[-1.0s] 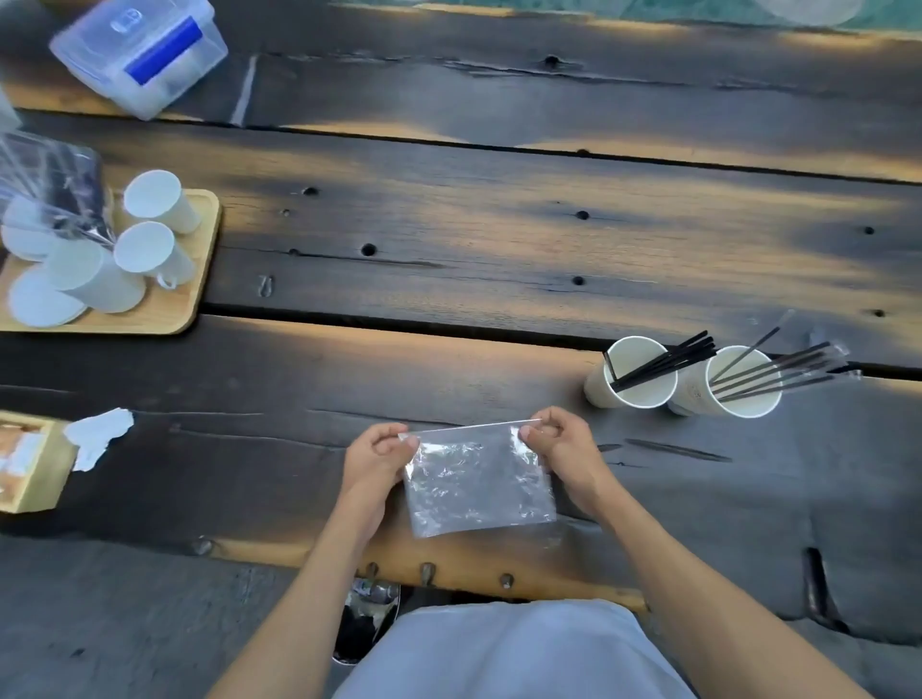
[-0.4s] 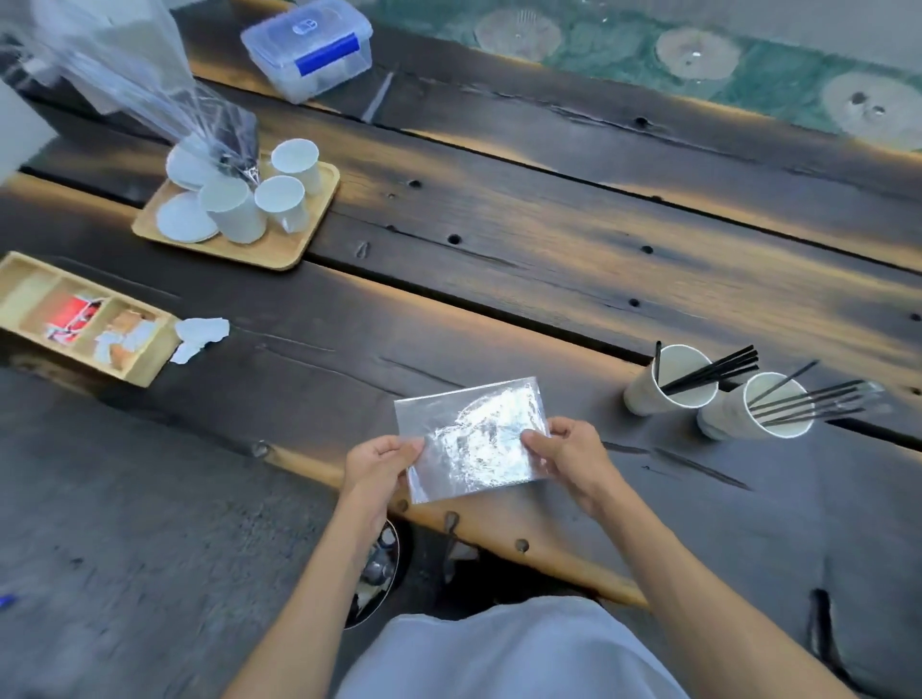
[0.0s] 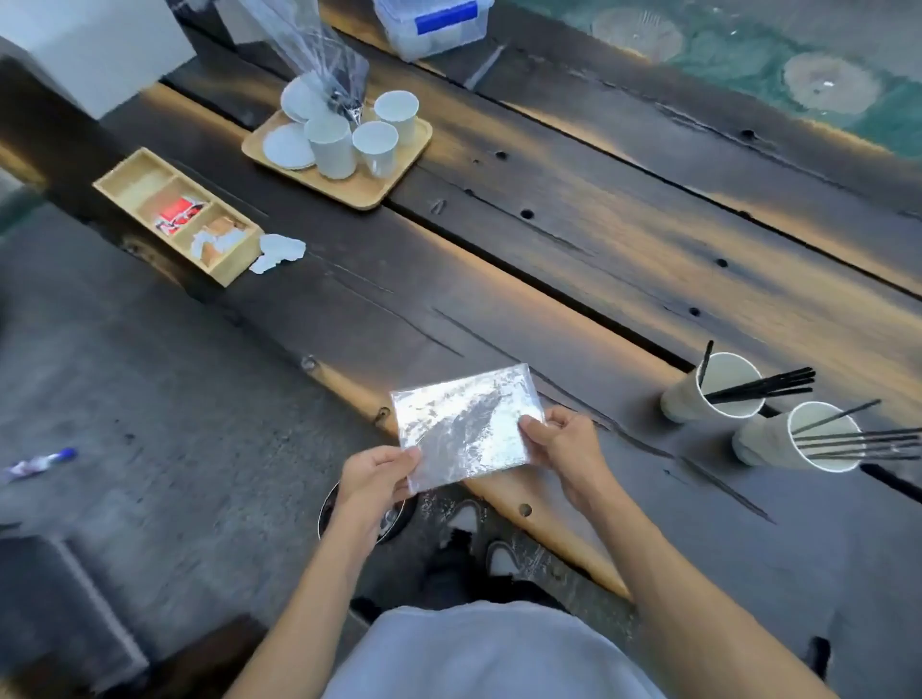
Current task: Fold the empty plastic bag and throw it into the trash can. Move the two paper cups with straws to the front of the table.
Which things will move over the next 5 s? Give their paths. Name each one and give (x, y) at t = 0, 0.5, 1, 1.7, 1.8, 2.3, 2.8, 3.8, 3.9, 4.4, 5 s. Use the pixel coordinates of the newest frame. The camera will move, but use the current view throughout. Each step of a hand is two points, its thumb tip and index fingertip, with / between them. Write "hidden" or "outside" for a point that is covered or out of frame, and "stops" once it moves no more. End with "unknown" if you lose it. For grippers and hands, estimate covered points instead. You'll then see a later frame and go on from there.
clear plastic zip bag: (468, 427) (394, 509) (371, 522) (363, 508) (363, 508) (363, 508) (363, 508) hidden hidden hidden hidden
paper cup with black straws: (713, 389) (713, 389) (713, 389) (713, 389) (713, 389) (713, 389) (713, 389) (713, 389) (713, 389) (713, 389) (730, 367)
paper cup with wrapped straws: (801, 438) (801, 438) (801, 438) (801, 438) (801, 438) (801, 438) (801, 438) (801, 438) (801, 438) (801, 438) (808, 420)
left hand: (418, 452)/(418, 466) (369, 583)/(371, 587) (342, 577)/(341, 576) (343, 558)/(346, 554) (337, 562)/(339, 558) (237, 466)/(172, 437) (335, 328)/(253, 242) (802, 402)/(767, 298) (745, 410)/(704, 321) (735, 434)/(683, 363) (756, 401)/(727, 351)
right hand: (521, 420)/(528, 428) (443, 502)/(443, 504) (399, 507)/(392, 502) (390, 493)/(384, 494) (387, 497)/(381, 496) (275, 431)/(281, 381) (363, 316)/(398, 222) (889, 427)/outside (865, 463)/outside (778, 465)/(831, 462) (786, 418)/(830, 412)

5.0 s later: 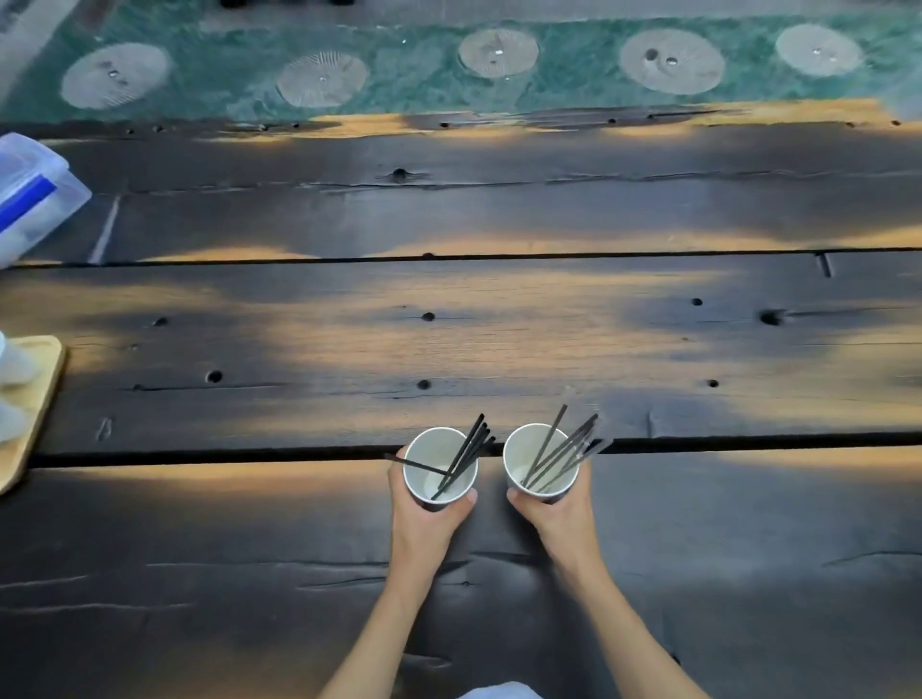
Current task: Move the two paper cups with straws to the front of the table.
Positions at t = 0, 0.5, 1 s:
paper cup with black straws: (439, 468) (414, 282) (432, 192)
paper cup with wrapped straws: (540, 464) (535, 279) (530, 200)
left hand: (474, 495)/(428, 454) (445, 301)/(407, 272) (455, 204)/(423, 181)
right hand: (509, 493)/(546, 454) (504, 298)/(542, 265) (501, 211)/(537, 187)

